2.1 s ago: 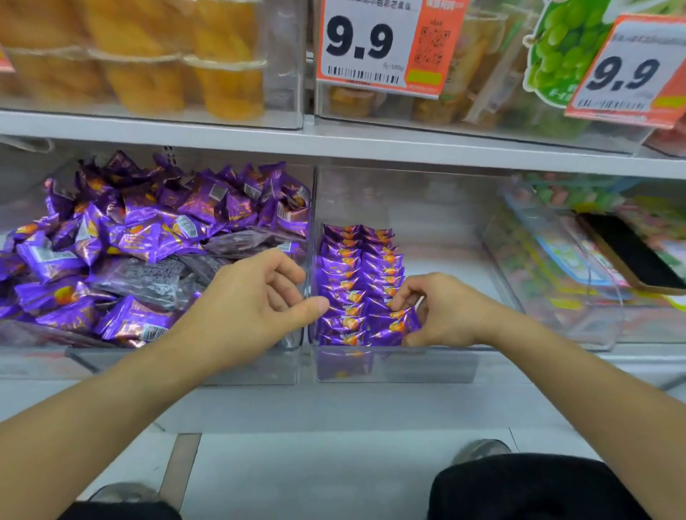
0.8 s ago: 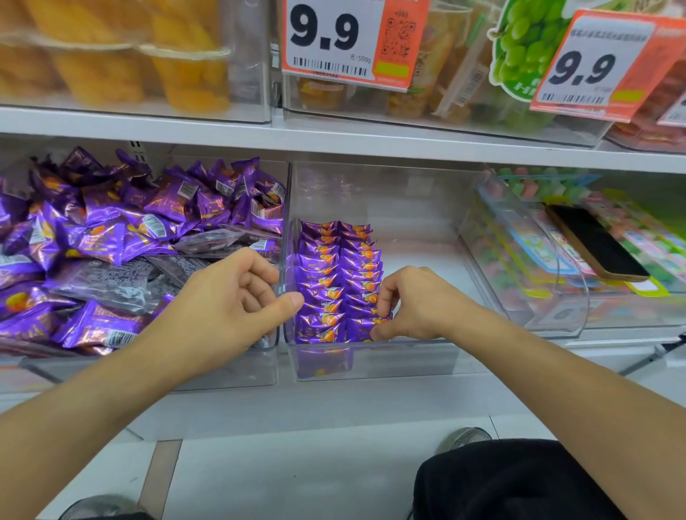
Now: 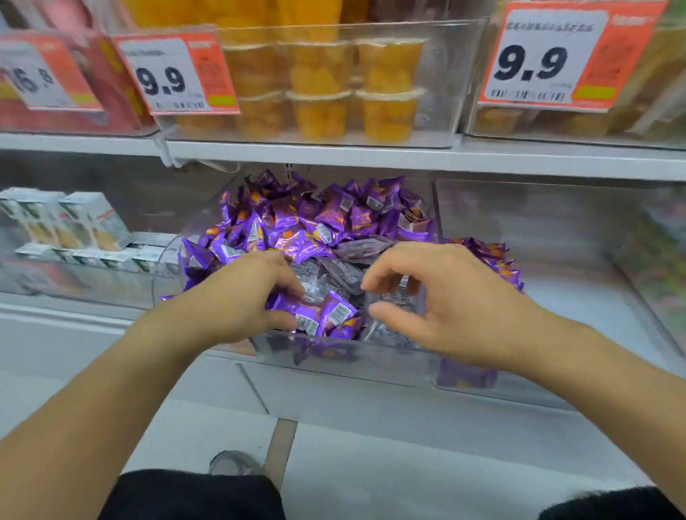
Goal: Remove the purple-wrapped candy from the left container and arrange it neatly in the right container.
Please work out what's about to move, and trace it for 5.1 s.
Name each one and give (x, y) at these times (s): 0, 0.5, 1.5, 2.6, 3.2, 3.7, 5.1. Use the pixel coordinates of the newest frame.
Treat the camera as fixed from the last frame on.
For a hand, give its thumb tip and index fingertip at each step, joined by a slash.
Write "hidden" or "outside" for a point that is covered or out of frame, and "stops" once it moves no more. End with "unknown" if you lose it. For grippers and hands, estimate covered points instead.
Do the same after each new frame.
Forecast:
purple-wrapped candy: (289, 244) (302, 250) (381, 256) (441, 279) (458, 302) (464, 296) (546, 361)
purple-wrapped candy: (337, 313) (316, 314) (450, 230) (543, 250) (551, 306) (537, 285) (571, 350)
left hand: (298, 324)/(306, 295) (300, 267)/(298, 239) (389, 276)/(407, 242) (448, 251)/(462, 263) (486, 263)/(463, 306) (490, 235)/(480, 305) (456, 305)/(443, 279)
right hand: (372, 305)/(369, 291) (337, 332)/(331, 323) (483, 221)/(464, 234) (532, 273)/(528, 249) (524, 293)/(503, 262) (511, 330)/(502, 274) (576, 376)/(542, 351)

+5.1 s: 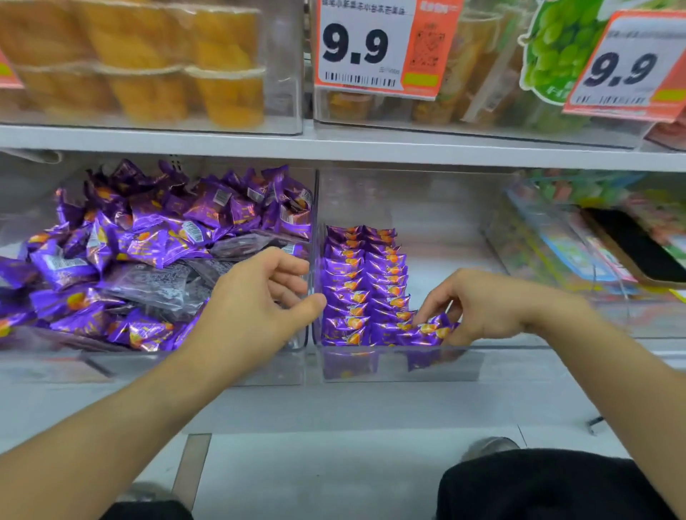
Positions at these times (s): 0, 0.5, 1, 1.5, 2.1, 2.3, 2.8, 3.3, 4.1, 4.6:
purple-wrapped candy: (420, 339) (407, 356) (402, 358) (405, 363) stops
purple-wrapped candy: (431, 328) (409, 343) (405, 346) hidden hidden hidden hidden hidden hidden hidden
purple-wrapped candy: (80, 319) (80, 319) (80, 319) (114, 322) (149, 324) (138, 269) (225, 275) (298, 262) (286, 247) (306, 256)
purple-wrapped candy: (143, 331) (143, 331) (143, 331) (143, 331) (163, 337) (149, 289) (298, 239) (374, 224) (335, 235) (333, 244)
left hand: (324, 298)/(310, 272) (323, 295)/(309, 272) (323, 296)/(308, 272) (184, 316)/(179, 297) (159, 331)/(172, 301) (150, 278)/(155, 255) (269, 282)/(258, 287) (316, 267)/(329, 256) (281, 216)/(327, 238) (311, 226)/(350, 245)
right hand: (442, 350)/(414, 331) (427, 349)/(425, 337) (417, 368)/(421, 341) (253, 308)/(260, 303) (203, 339)/(189, 317) (209, 293)/(199, 281) (332, 228)/(315, 274) (345, 249)/(353, 266) (358, 262)/(331, 255) (340, 276)/(349, 276)

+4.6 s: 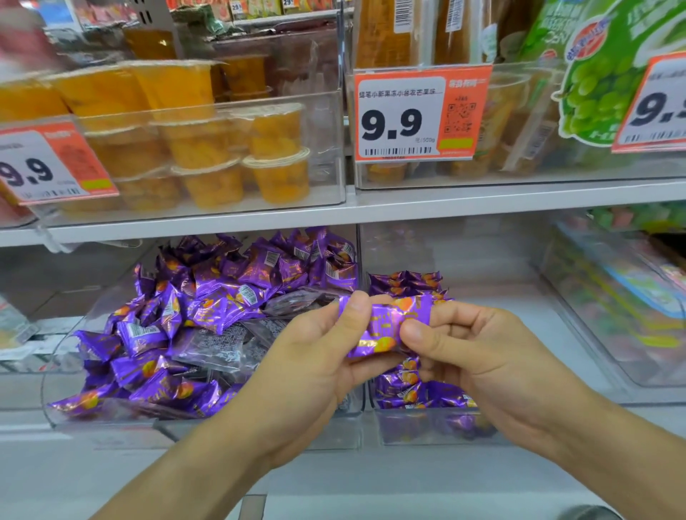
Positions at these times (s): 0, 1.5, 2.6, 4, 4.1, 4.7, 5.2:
purple-wrapped candy: (362, 327) (463, 277) (457, 275) stops
purple-wrapped candy: (392, 324) (469, 284) (461, 284) hidden hidden hidden hidden
purple-wrapped candy: hidden (213, 315) (213, 315) (174, 308) (175, 308) (305, 346) (329, 307)
purple-wrapped candy: hidden hidden hidden (246, 284) (255, 288) (358, 326) (395, 307)
left hand: (362, 292)/(400, 305) (377, 327)/(361, 297) (378, 327)/(362, 296) (170, 290)/(180, 307) (170, 289)/(180, 304) (308, 294)/(325, 333) (375, 312)/(357, 294)
right hand: (398, 346)/(404, 339) (463, 296)/(475, 275) (455, 297)/(464, 276) (242, 308)/(248, 274) (242, 304)/(256, 282) (345, 334)/(335, 315) (404, 354)/(413, 308)

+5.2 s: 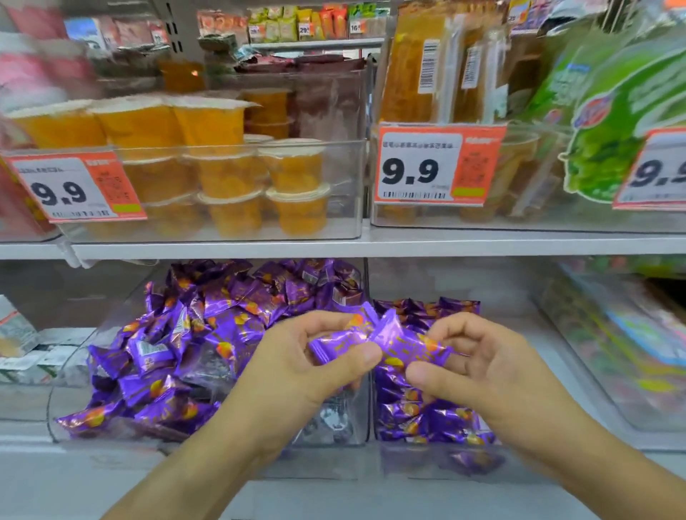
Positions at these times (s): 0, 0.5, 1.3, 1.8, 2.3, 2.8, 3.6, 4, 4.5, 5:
purple-wrapped candy: (343, 341) (398, 333) (419, 331) (489, 311) (468, 323) stops
purple-wrapped candy: (407, 345) (449, 330) (445, 331) (498, 316) (472, 332) stops
purple-wrapped candy: hidden hidden (229, 348) (229, 348) (229, 348) (229, 348) (229, 348) (235, 349) (167, 339) (275, 371)
purple-wrapped candy: hidden hidden hidden (246, 317) (246, 317) (246, 317) hidden hidden (228, 320) (336, 336)
left hand: (388, 349)/(368, 328) (400, 315)/(409, 352) (438, 323)/(440, 329) (385, 334)/(369, 302) (380, 332)/(371, 310) (379, 332)/(370, 307) (336, 323)/(333, 316) (245, 371)/(243, 327) (187, 356)/(158, 318) (293, 393)/(286, 373)
right hand: (416, 395)/(423, 346) (478, 340)/(461, 329) (441, 355)/(437, 312) (495, 324)/(499, 302) (473, 347)/(477, 315) (471, 350)/(479, 322) (457, 317)/(461, 312) (275, 355)/(270, 338) (229, 327)/(249, 310) (347, 360)/(345, 333)

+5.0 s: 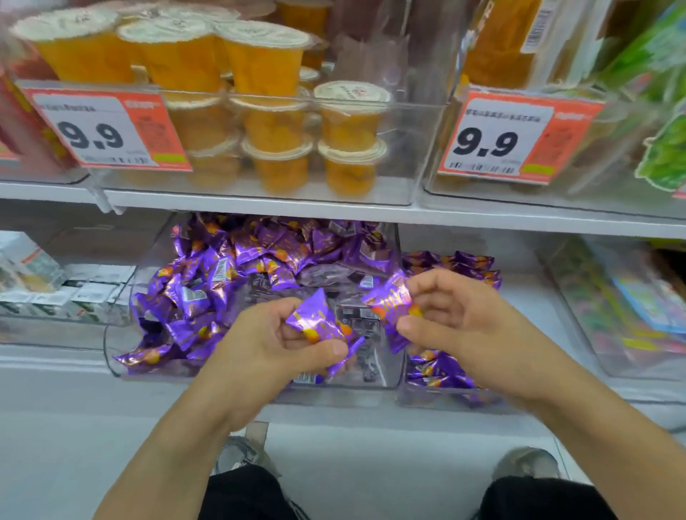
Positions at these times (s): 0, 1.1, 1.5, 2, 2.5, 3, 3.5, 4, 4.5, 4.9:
purple-wrapped candy: (324, 329) (426, 356) (440, 349) (450, 347) (503, 296) (487, 295) (485, 296) (485, 303) stops
purple-wrapped candy: (392, 308) (494, 344) (483, 345) (473, 348) (521, 303) (494, 304) (491, 306) (489, 312) stops
left hand: (347, 354)/(333, 331) (439, 364)/(459, 355) (446, 329)/(471, 326) (448, 308)/(462, 363) (431, 327)/(410, 297) (411, 338)/(399, 311) (412, 338)/(401, 313) (413, 337)/(402, 313) (329, 334)/(337, 319) (234, 356)/(228, 315)
right hand: (397, 327)/(395, 302) (496, 350)/(478, 322) (478, 353)/(476, 322) (464, 393)/(466, 323) (498, 327)/(506, 290) (484, 319)/(488, 292) (486, 323)/(497, 294) (486, 324)/(498, 294) (466, 287)/(470, 287) (296, 353)/(291, 331)

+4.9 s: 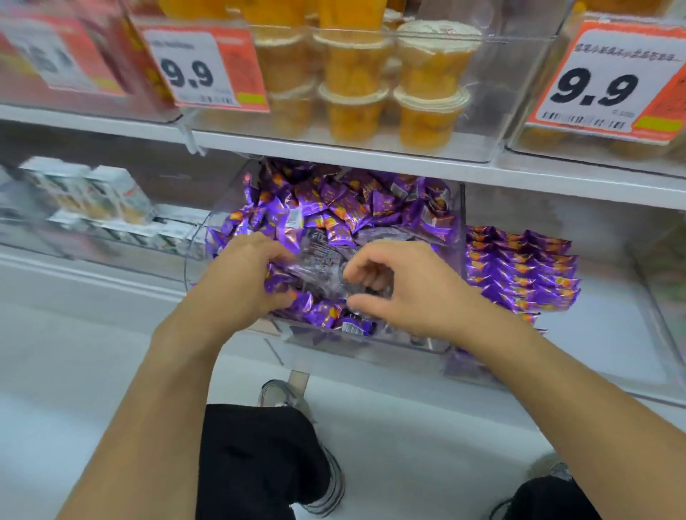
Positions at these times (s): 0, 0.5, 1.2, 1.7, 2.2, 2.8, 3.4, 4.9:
purple-wrapped candy: (279, 281) (251, 273) (242, 265) (234, 257) (403, 248) (619, 297) (618, 288) (602, 313)
purple-wrapped candy: (290, 228) (290, 228) (306, 222) (310, 274) (450, 235) (643, 296) (599, 299) (589, 323)
left hand: (292, 299)/(289, 262) (279, 275)/(277, 255) (268, 269)/(263, 264) (258, 248)/(255, 247) (401, 242)/(406, 247) (528, 309)/(540, 292) (537, 326)/(536, 260) (477, 295)/(466, 263)
right hand: (350, 303)/(348, 281) (284, 245)/(288, 211) (290, 251)/(303, 217) (298, 296)/(301, 274) (402, 266)/(419, 238) (581, 298)/(619, 277) (587, 322)/(614, 281) (584, 342)/(587, 312)

